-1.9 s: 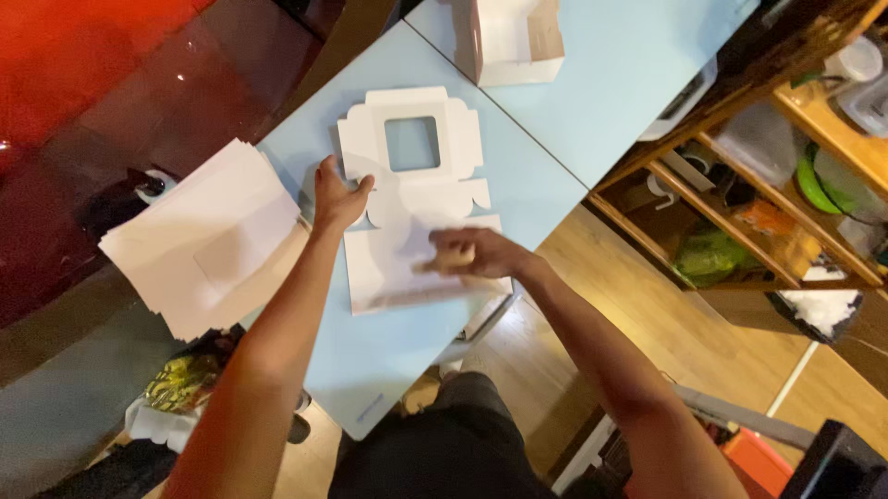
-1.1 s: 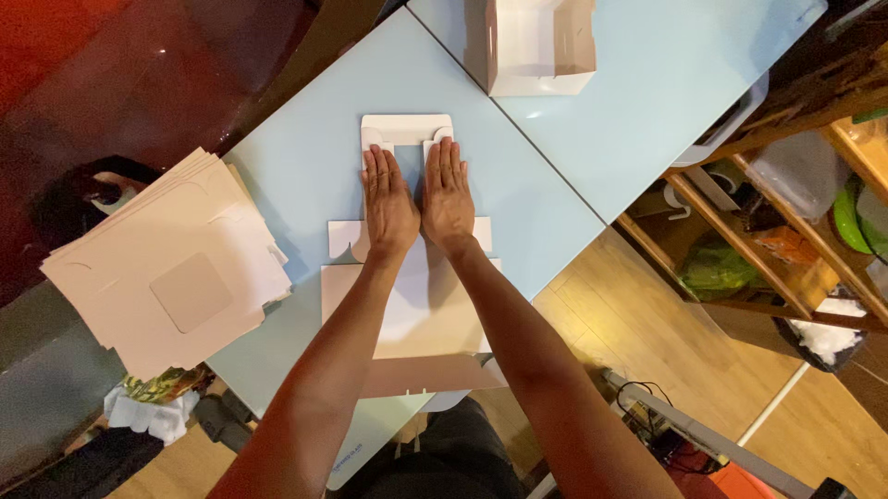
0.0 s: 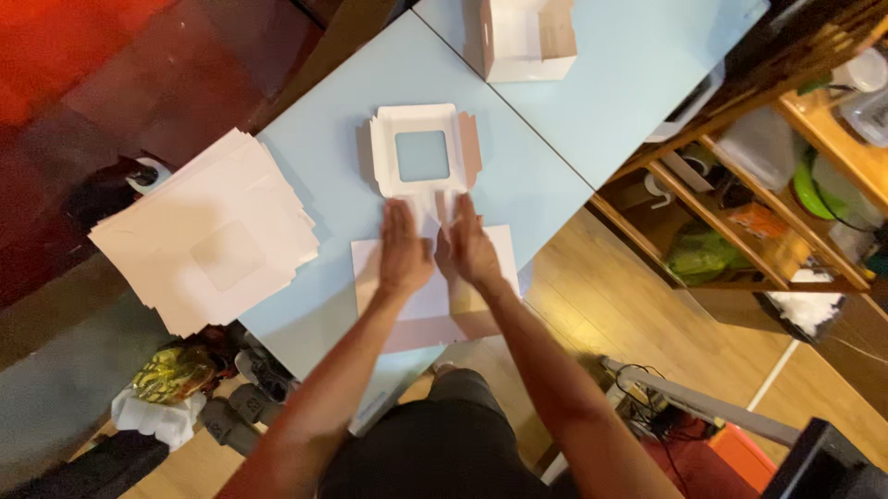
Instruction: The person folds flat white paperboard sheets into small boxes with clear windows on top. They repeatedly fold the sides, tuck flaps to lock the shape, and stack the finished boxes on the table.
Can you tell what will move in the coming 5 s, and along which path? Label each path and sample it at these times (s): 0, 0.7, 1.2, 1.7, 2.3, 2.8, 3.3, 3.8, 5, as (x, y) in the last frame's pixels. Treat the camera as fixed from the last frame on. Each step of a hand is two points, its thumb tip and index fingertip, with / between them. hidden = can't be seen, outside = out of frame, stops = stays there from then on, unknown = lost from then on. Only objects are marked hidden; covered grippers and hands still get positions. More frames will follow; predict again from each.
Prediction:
white paperboard box with window: (427, 227) (433, 234) (439, 225) (445, 227) (439, 207) (438, 208) (443, 202) (455, 206) (449, 196)
left hand: (427, 240)/(399, 202) (388, 292)/(357, 281) (410, 307)/(401, 256) (443, 316)/(414, 262) (402, 323)/(404, 296) (372, 323)/(356, 310) (514, 252)/(491, 241) (497, 257)/(495, 260) (497, 253)/(490, 250)
right hand: (448, 232)/(468, 198) (498, 286)/(507, 274) (464, 298)/(481, 256) (481, 304)/(526, 269) (475, 324)/(472, 298) (489, 322)/(496, 305) (500, 305)/(490, 302) (516, 278)/(513, 272) (515, 178)/(519, 193)

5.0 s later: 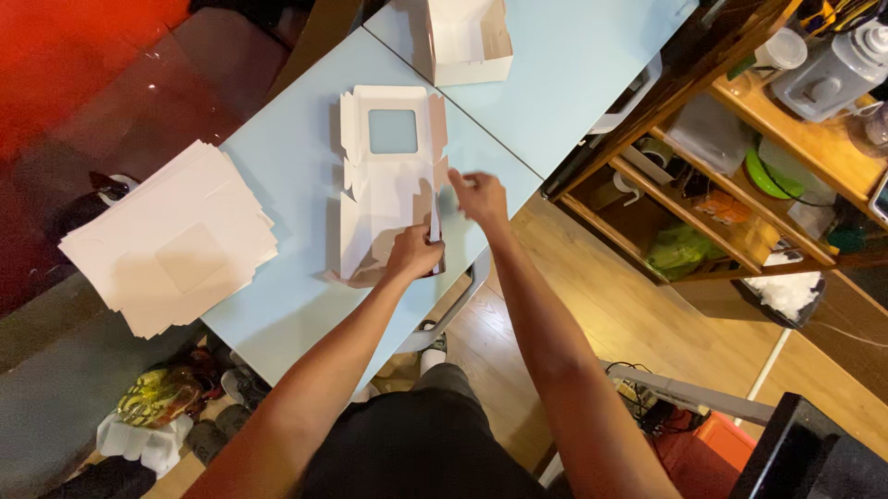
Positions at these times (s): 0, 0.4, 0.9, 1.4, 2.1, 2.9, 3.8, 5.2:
white paperboard box with window: (391, 191) (388, 184) (391, 191) (397, 236) (402, 221) (400, 204) (406, 214) (387, 248)
left hand: (440, 242)/(436, 241) (429, 211)/(423, 225) (441, 219)/(440, 225) (425, 219)/(409, 234) (347, 185)/(341, 183) (353, 191)/(349, 203) (351, 272)/(346, 278) (341, 296)/(344, 288)
right hand: (447, 170)/(457, 185) (444, 181)/(450, 187) (441, 201)/(450, 203) (445, 222)/(461, 223) (333, 247)/(356, 230) (359, 235)/(366, 241) (351, 236)/(364, 247) (349, 264)/(354, 273)

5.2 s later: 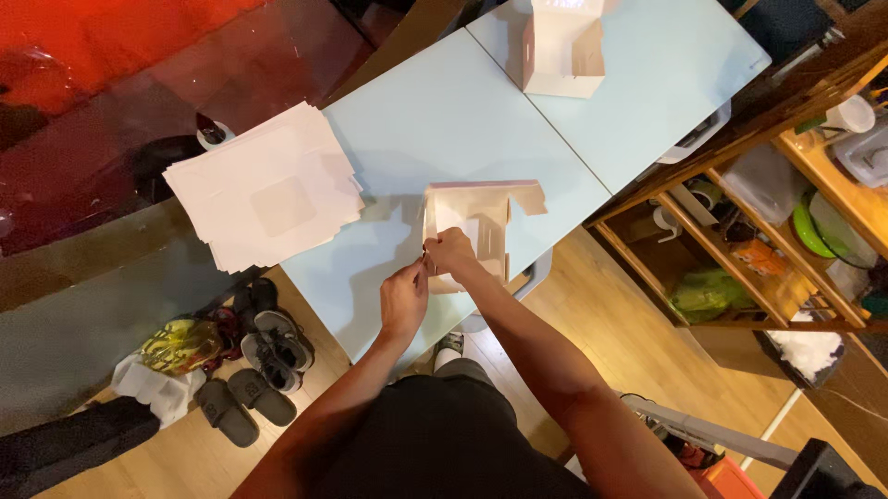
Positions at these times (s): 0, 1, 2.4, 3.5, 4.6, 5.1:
white paperboard box with window: (469, 233) (472, 221) (466, 213) (473, 259) outside outside
left hand: (423, 268)/(425, 262) (446, 242)/(418, 224) (432, 189)/(432, 185) (440, 229)/(428, 243) (406, 159)/(409, 163) (393, 188)/(393, 195)
right hand: (428, 242)/(428, 252) (516, 196)/(527, 175) (509, 181)/(504, 177) (510, 253)/(507, 247) outside/(625, 12) outside/(623, 5)

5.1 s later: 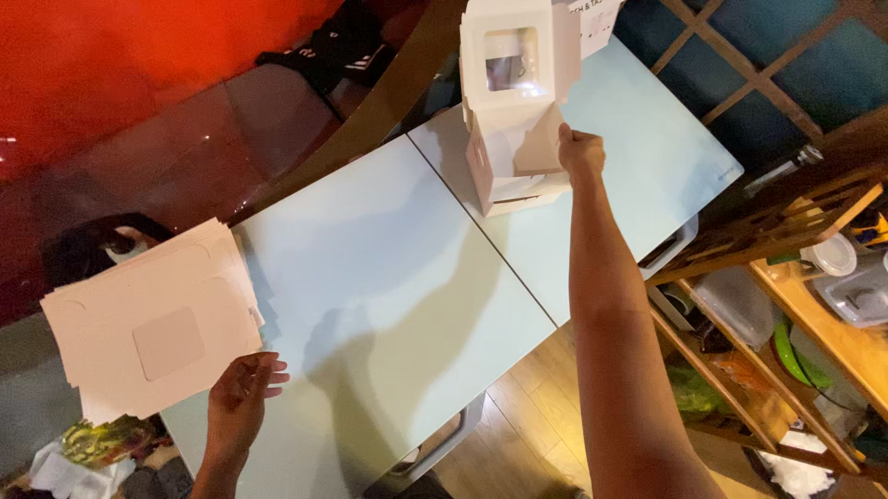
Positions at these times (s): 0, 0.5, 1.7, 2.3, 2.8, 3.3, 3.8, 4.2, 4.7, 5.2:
white paperboard box with window: (516, 118) (503, 121) (492, 129) (500, 132) (490, 144) stops
white paperboard box with window: (153, 322) (153, 322) (153, 322) (153, 322) (153, 322) (165, 303) (155, 314) (177, 367) (304, 386) (326, 394)
left hand: (266, 359)/(274, 358) (322, 330)/(324, 329) (442, 170)/(436, 153) (461, 163)/(456, 161) (265, 289)/(243, 268) (165, 400)/(140, 357) (127, 400)/(138, 371) (23, 362)/(35, 344) (308, 269)/(306, 260) (323, 291)/(341, 272)
right hand: (560, 123)/(563, 134) (552, 134)/(553, 138) (538, 164)/(534, 157) (548, 148)/(547, 161) (420, 272)/(427, 269) (240, 326)/(264, 318) (226, 338)/(234, 342) (267, 391)/(284, 388) outside outside

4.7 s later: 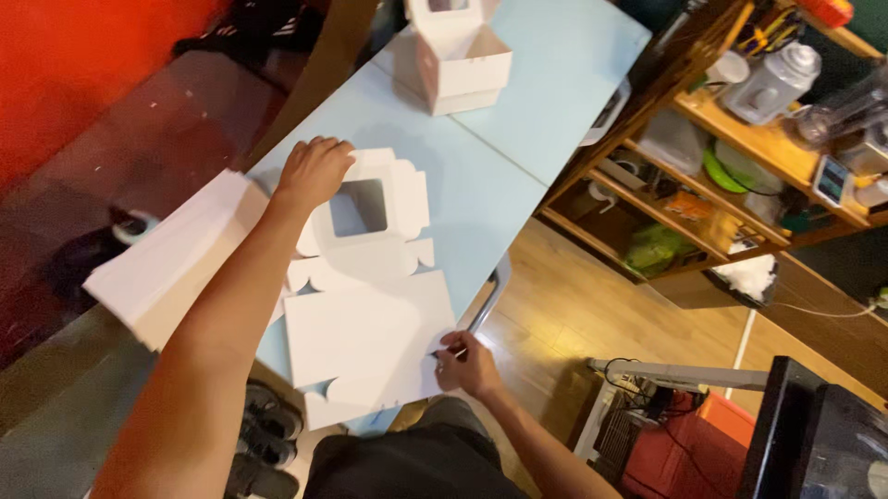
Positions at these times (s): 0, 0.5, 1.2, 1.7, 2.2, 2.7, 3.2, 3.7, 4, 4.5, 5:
white paperboard box with window: (364, 284) (388, 279) (396, 299) (390, 295) (396, 295) (391, 293) (396, 299) (404, 308) (413, 245) (412, 240) (387, 229)
left hand: (349, 160)/(344, 156) (375, 164)/(382, 149) (392, 186)/(396, 175) (352, 185)/(363, 173) (353, 190)/(363, 183) (354, 198)/(355, 192) (384, 231)/(386, 212) (380, 265)/(400, 239) (393, 224)/(420, 201) (392, 207)/(412, 190) unknown
right hand: (443, 355)/(448, 346) (474, 351)/(475, 339) (423, 276)/(428, 234) (408, 248)/(407, 211) (396, 187)/(391, 176) (397, 260)/(390, 231) (387, 304)/(385, 254) (399, 312)/(399, 272) (404, 324)/(411, 266) (459, 361)/(412, 303) (458, 314)/(429, 300)

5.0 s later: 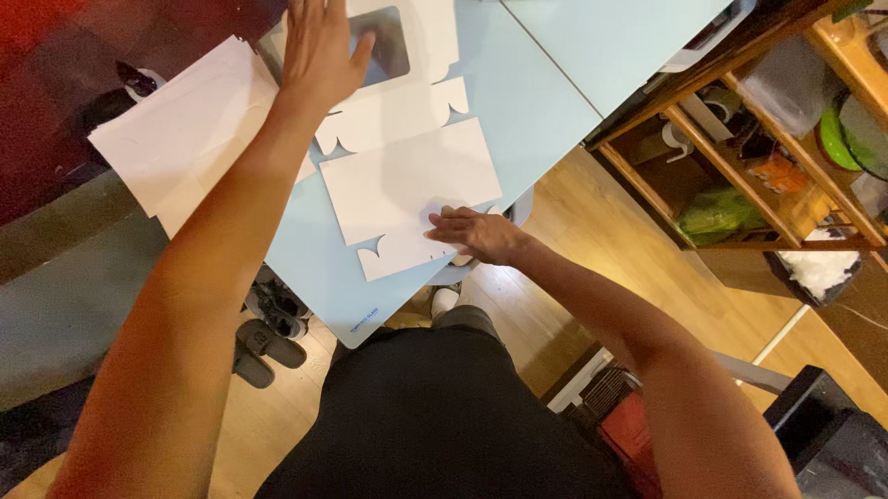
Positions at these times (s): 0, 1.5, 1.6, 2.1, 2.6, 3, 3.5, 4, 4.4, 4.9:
white paperboard box with window: (400, 139) (406, 163) (403, 160) (399, 165) (402, 168) (418, 159) (421, 158) (417, 156) (415, 139) (416, 141)
right hand: (457, 251)/(426, 229) (442, 85)/(460, 69) (446, 85)/(452, 58) (399, 110)/(402, 59) (450, 162)/(475, 147) (460, 151)/(472, 138) (467, 177)/(480, 148) (478, 226)/(493, 219) (468, 222)/(478, 182) (443, 233)/(448, 185)

